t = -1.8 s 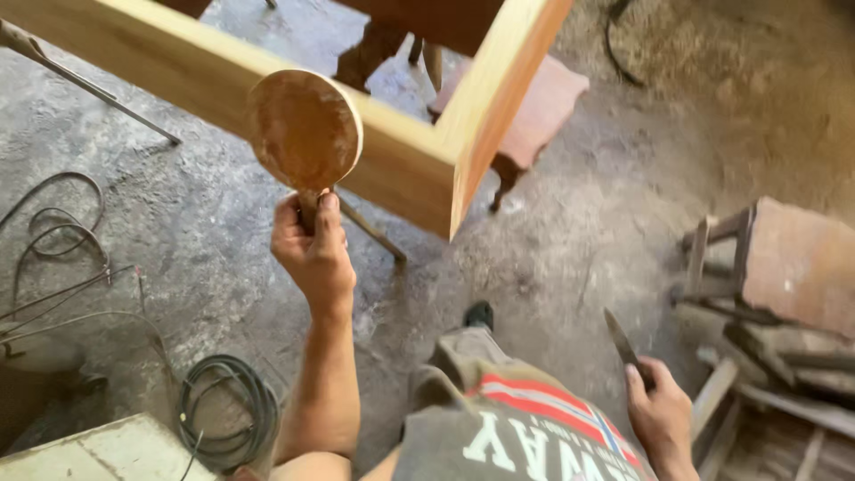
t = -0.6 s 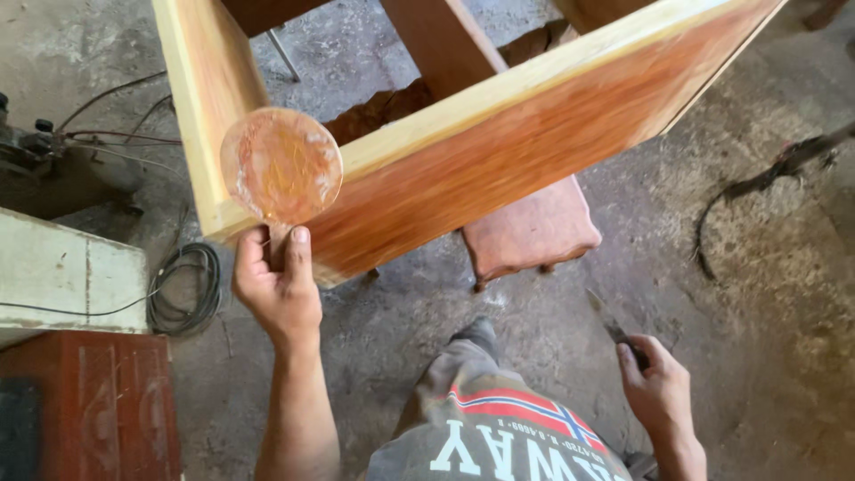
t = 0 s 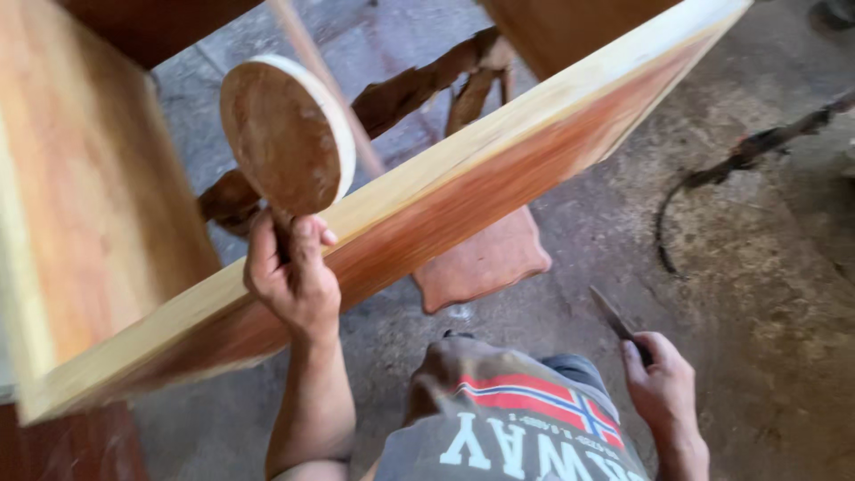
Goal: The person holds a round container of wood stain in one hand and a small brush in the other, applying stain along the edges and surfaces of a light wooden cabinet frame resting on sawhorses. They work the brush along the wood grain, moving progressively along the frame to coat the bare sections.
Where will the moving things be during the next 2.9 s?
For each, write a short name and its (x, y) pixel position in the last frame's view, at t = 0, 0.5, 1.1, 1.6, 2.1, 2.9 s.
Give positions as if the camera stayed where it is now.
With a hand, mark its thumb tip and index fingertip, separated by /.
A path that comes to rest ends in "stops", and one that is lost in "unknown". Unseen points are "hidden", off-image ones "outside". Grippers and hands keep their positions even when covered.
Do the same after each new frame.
round wooden paddle with brown paste: (286, 134) (486, 43) outside outside (519, 14) (520, 41)
small knife with dark handle: (624, 330) (717, 244) (741, 138) (694, 93) (672, 54) (678, 48)
left hand: (302, 218)/(307, 217) (500, 128)/(488, 140) (564, 8)/(556, 30) (525, 23)/(517, 50) (528, 35)/(515, 49) (524, 46)/(519, 72)
right hand: (626, 344)/(633, 338) (731, 259)/(731, 249) (754, 145)/(755, 135) (707, 92)/(701, 86) (682, 53)/(672, 46) (699, 51)/(680, 39)

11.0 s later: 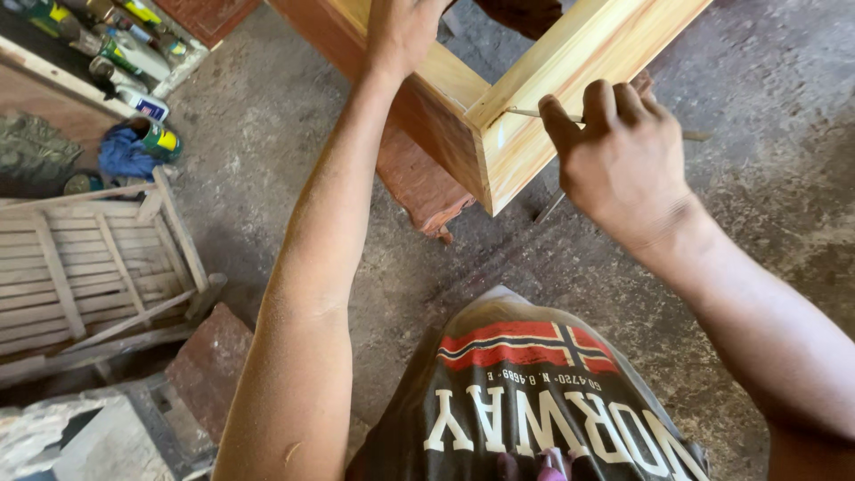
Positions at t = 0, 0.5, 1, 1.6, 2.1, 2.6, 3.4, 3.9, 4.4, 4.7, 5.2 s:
small knife with dark handle: (545, 115) (542, 127) (555, 133) (778, 111) outside outside outside outside outside outside outside
right hand: (566, 122)/(558, 102) (566, 149)/(548, 119) (561, 152)/(545, 127) (795, 127)/(791, 106) (846, 6)/outside outside outside outside outside outside outside

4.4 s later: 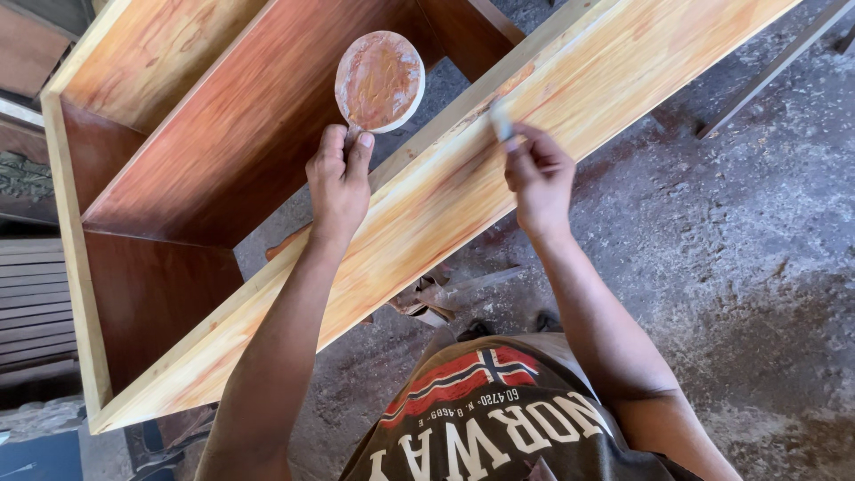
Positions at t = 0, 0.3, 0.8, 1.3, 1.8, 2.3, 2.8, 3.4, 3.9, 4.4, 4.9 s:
round wooden paddle with brown paste: (379, 81) (380, 81) (382, 80) (384, 80) (381, 74) (382, 71) (393, 68) (389, 68) (397, 69) stops
small knife with dark handle: (504, 128) (521, 134) (491, 132) (516, 126) (500, 143) (523, 115) (501, 130) (510, 134) (483, 137) (522, 112) (511, 93)
left hand: (366, 132)/(358, 148) (367, 134)/(356, 149) (367, 131)/(358, 145) (369, 131)/(361, 144) (368, 127)/(359, 142) (370, 124)/(362, 141) (378, 121)/(367, 134) stops
right hand: (520, 142)/(518, 124) (523, 143)/(527, 125) (496, 138)/(498, 125) (518, 136)/(520, 120) (513, 142)/(510, 122) (529, 117)/(527, 101) (507, 135)/(504, 123) (511, 142)/(511, 134) (489, 141)/(485, 144) (525, 115)/(523, 108) (539, 92)/(525, 97)

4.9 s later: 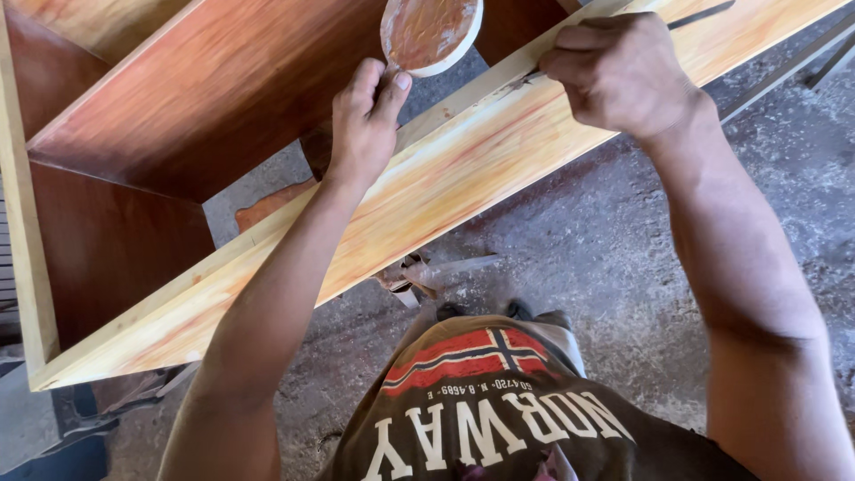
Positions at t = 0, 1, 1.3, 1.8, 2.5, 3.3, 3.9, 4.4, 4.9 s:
round wooden paddle with brown paste: (432, 24) (428, 23) (425, 22) (423, 27) (419, 25) (419, 25) (434, 28) (403, 26) (383, 31)
small knife with dark handle: (548, 69) (555, 123) (541, 106) (559, 72) (541, 145) (526, 107) (581, 212) (551, 105) (515, 107)
left hand: (404, 77)/(390, 92) (403, 74)/(393, 88) (402, 75)/(392, 91) (399, 78)/(387, 97) (395, 79)/(387, 93) (396, 76)/(386, 91) (410, 75)/(393, 91) (387, 76)/(372, 94) (368, 79)/(354, 95)
right hand: (577, 72)/(563, 76) (545, 112)/(526, 116) (558, 107)/(552, 111) (570, 67)/(561, 71) (560, 130)/(550, 130) (510, 98)/(518, 97) (577, 216)/(583, 199) (563, 119)/(559, 90) (522, 126)/(514, 100)

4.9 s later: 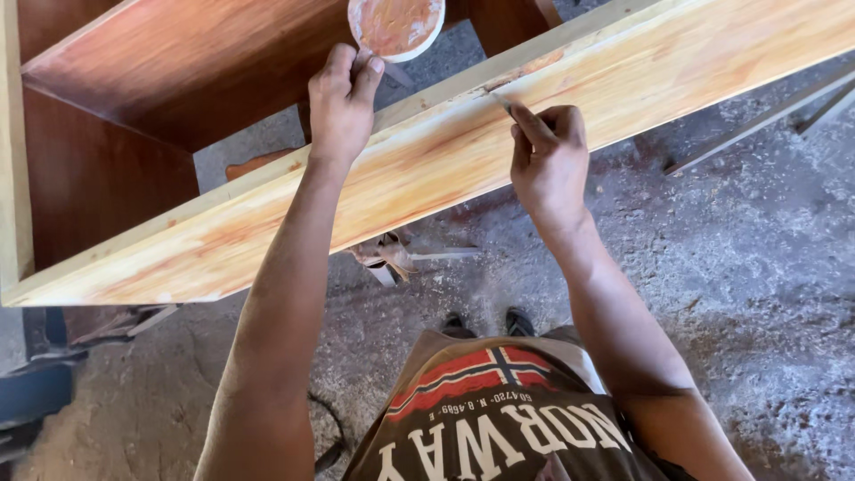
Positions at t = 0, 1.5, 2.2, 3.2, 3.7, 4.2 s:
round wooden paddle with brown paste: (397, 15) (400, 17) (403, 24) (402, 12) (394, 12) outside
small knife with dark handle: (510, 110) (521, 105) (528, 95) (566, 25) (526, 93) (502, 116)
left hand: (376, 59)/(361, 72) (380, 60)/(361, 72) (385, 60)/(364, 70) (383, 56)/(366, 61) (375, 55)/(357, 62) (352, 44)/(338, 60)
right hand: (514, 128)/(510, 103) (523, 125)/(512, 98) (538, 106)/(534, 79) (565, 54)/(574, 17) (550, 102)/(547, 89) (550, 102)/(556, 77)

